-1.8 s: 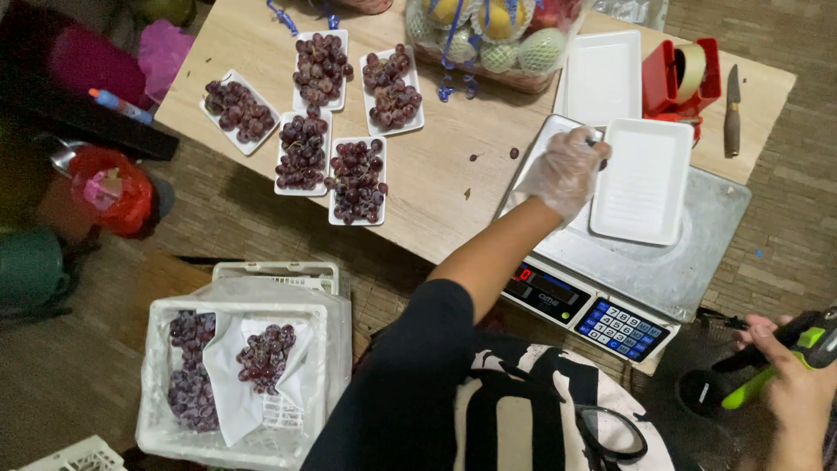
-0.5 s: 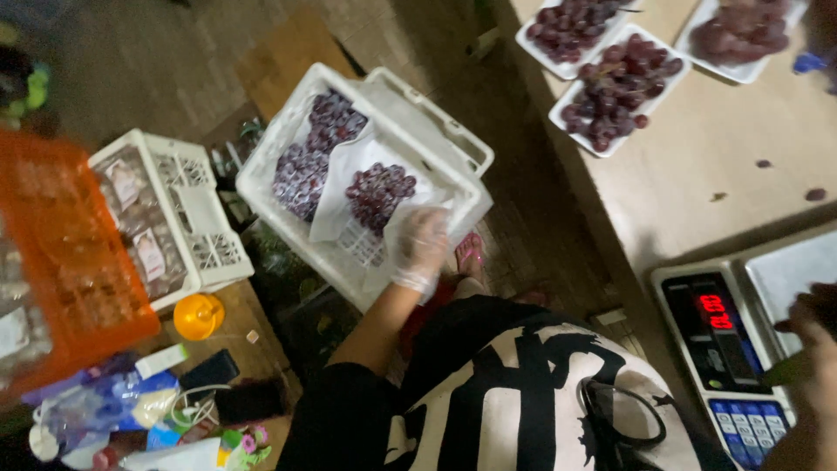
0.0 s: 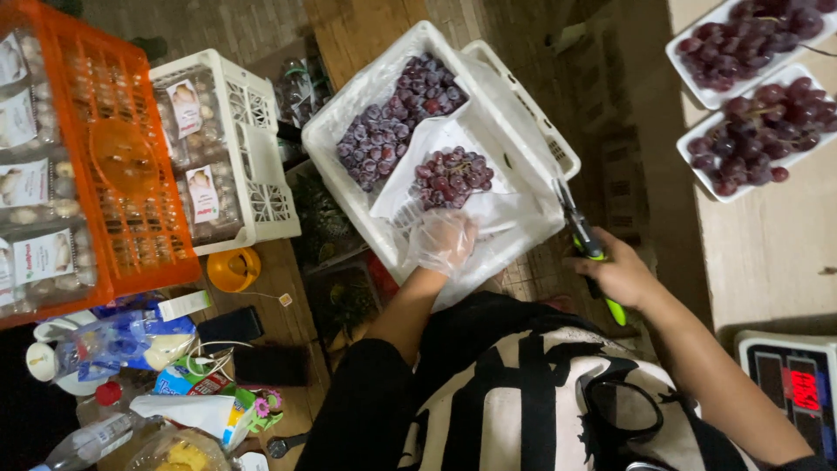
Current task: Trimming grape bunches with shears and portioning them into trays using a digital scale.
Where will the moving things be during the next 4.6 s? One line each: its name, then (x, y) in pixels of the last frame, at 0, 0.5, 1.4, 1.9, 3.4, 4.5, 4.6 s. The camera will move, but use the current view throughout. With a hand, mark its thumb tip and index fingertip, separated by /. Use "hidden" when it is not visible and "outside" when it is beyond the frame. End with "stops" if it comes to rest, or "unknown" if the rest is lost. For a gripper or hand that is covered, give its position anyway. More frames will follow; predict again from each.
black and green pruning shears: (585, 242) (536, 232) (516, 228) (490, 206) (491, 207) (531, 207) (538, 203)
left hand: (475, 229)/(463, 228) (449, 174)/(429, 177) (448, 177)/(446, 185) (426, 147)/(427, 152) (422, 204)/(426, 204) (453, 175)/(447, 177) (452, 170)/(447, 172)
right hand: (575, 268)/(580, 239) (523, 259)/(530, 237) (508, 248)/(514, 236) (493, 233)/(513, 219) (486, 221)/(499, 216) (515, 224)/(534, 215) (520, 220)/(537, 213)

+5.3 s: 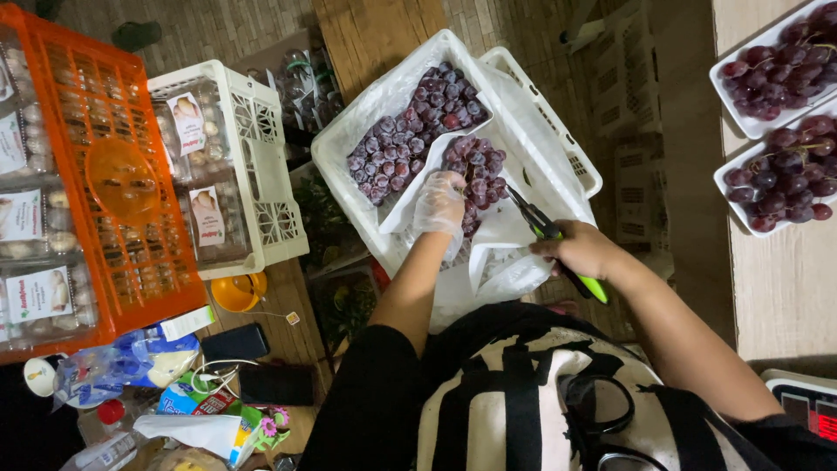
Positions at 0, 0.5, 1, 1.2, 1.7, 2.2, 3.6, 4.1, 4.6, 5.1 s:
black and green pruning shears: (545, 229) (505, 189) (496, 188) (493, 188) (484, 187) (541, 190) (493, 230) (482, 216) (473, 213) (688, 339)
red grape bunch: (475, 177) (473, 175) (474, 173) (471, 174) (475, 175) (460, 196) (451, 192) (456, 189) (460, 192) (499, 216)
left hand: (455, 178)/(462, 183) (460, 201)/(460, 191) (470, 203)/(472, 201) (472, 204)/(470, 203) (468, 201)/(466, 200) (450, 212)/(450, 211) (440, 204)/(444, 192) (443, 197)/(449, 184) (451, 181)/(452, 172) (657, 198)/(654, 187)
right hand: (532, 249)/(541, 247) (520, 212)/(528, 200) (506, 196)/(512, 179) (497, 199)/(506, 181) (504, 191)/(507, 171) (541, 215)/(547, 210) (518, 254)/(522, 217) (501, 228)/(511, 201) (498, 224)/(499, 207) (674, 377)/(705, 326)

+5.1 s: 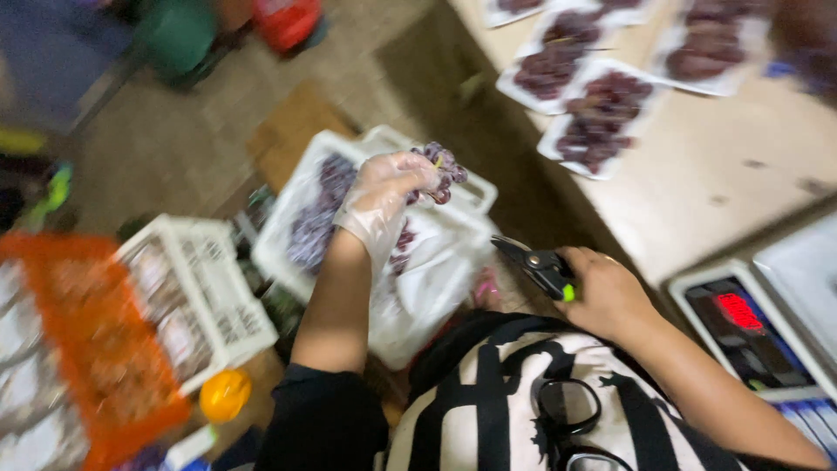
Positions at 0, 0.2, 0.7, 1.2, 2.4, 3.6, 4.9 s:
black and green pruning shears: (549, 272) (708, 334) outside outside (595, 248) (459, 263) (401, 276)
red grape bunch: (403, 246) (403, 246) (403, 246) (403, 246) (377, 237) (405, 225) (386, 247)
cut red grape cluster: (437, 173) (671, 177) outside outside stops
left hand: (439, 177)/(438, 171) (672, 176)/(670, 169) outside outside (371, 241)/(369, 237) (389, 225)/(384, 226) (373, 265)/(375, 271)
right hand: (553, 308)/(558, 256) (689, 367)/(717, 314) outside outside (582, 276)/(579, 251) (454, 284)/(458, 276) (391, 290)/(402, 290)

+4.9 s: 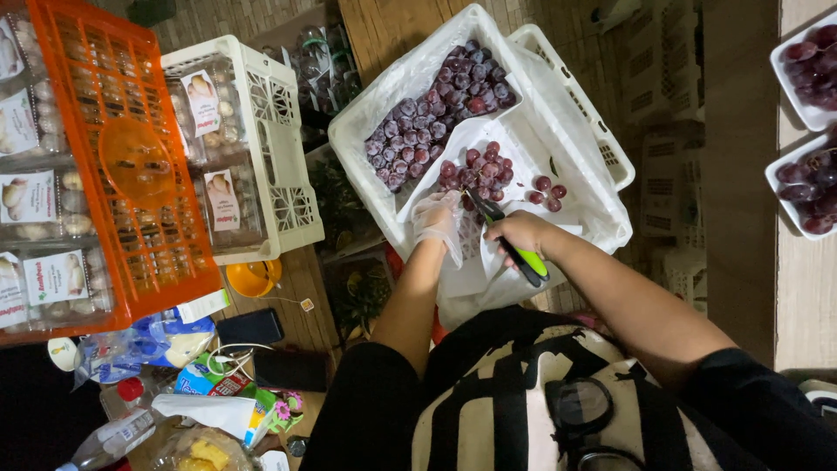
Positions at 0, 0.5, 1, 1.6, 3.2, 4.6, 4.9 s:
black and green pruning shears: (501, 226) (503, 218) (587, 261) outside outside outside outside
red grape bunch: (479, 175) (479, 176) (473, 191) (469, 197) stops
cut red grape cluster: hidden hidden (430, 177) outside outside outside outside
left hand: (459, 192)/(456, 198) (461, 194)/(456, 199) (435, 190)/(430, 191) outside outside outside outside
right hand: (484, 238)/(493, 242) (493, 232)/(504, 234) (575, 283)/(573, 281) outside outside outside outside

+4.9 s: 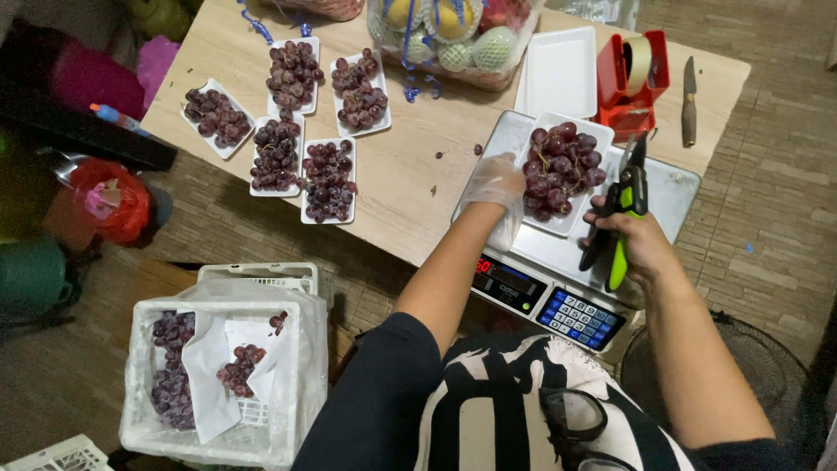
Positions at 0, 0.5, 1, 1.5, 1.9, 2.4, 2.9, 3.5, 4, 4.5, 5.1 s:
black and green pruning shears: (628, 203) (497, 192) (556, 209) (735, 289) (763, 321) (727, 272) (503, 221) (337, 259) (359, 262) (400, 247) (649, 265)
white foam tray: (562, 174) (450, 182) (402, 183) stops
white foam tray: (560, 72) (560, 72) (560, 72) (565, 62) (566, 60) (554, 150) hidden hidden hidden hidden (548, 182)
red grape bunch: (241, 370) (241, 370) (241, 370) (241, 370) (241, 370) (241, 370) (241, 370) (241, 370) (268, 366) (219, 373) (482, 184)
cut red grape cluster: (570, 154) (452, 163) (402, 170) stops
cut red grape cluster: (551, 190) (446, 200) (402, 198) stops
left hand: (524, 167)/(514, 159) (416, 193)/(419, 174) (371, 204)/(372, 194) (581, 114)/(581, 94) (566, 102)/(573, 107) (553, 195)/(538, 210) (365, 283)/(364, 278) (272, 386)/(272, 381) (267, 381)/(249, 359) (198, 378)/(204, 362) (470, 189)/(474, 169)
right hand: (595, 224)/(595, 203) (473, 226)/(471, 201) (541, 239)/(528, 214) (694, 305)/(693, 271) (723, 335)/(724, 304) (683, 293)/(685, 256) (496, 243)/(483, 216) (346, 288)/(336, 275) (364, 289)/(357, 277) (399, 282)/(390, 259) (615, 289)/(614, 255)

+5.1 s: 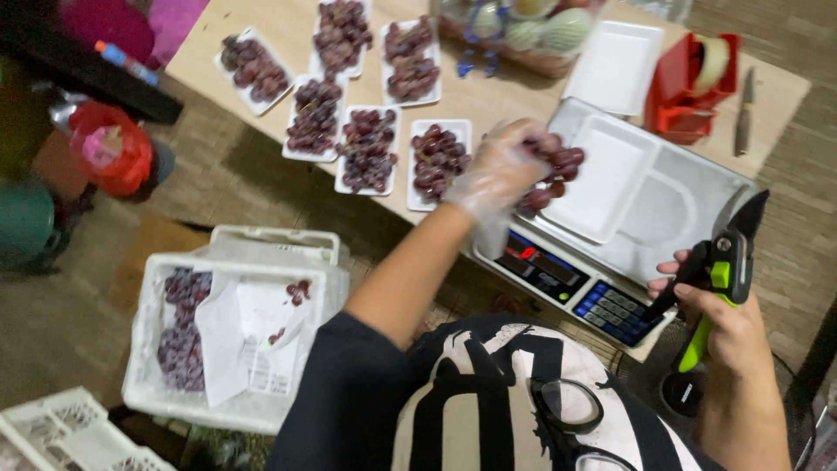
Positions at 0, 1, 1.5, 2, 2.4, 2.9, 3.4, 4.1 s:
black and green pruning shears: (719, 271) (704, 242) (503, 220) (313, 320) (313, 316) (412, 287) (647, 324) (722, 298)
red grape bunch: (549, 170) (624, 161) (609, 166) stops
small red grape sprig: (276, 336) (276, 336) (276, 336) (276, 336) (289, 330) (245, 299) (608, 207) (576, 210)
left hand: (540, 173)/(551, 151) (635, 187)/(634, 135) (301, 289)/(285, 283) (281, 338)/(279, 337) (295, 334)/(300, 320) (251, 298)/(248, 287) (594, 198)/(601, 183) (240, 269)/(241, 258)
right hand: (680, 293)/(678, 258) (674, 268)/(666, 238) (500, 252)/(491, 228) (330, 323)/(334, 306) (325, 325)/(336, 308) (411, 311)/(406, 276) (619, 344)/(635, 311) (677, 308)/(685, 276)

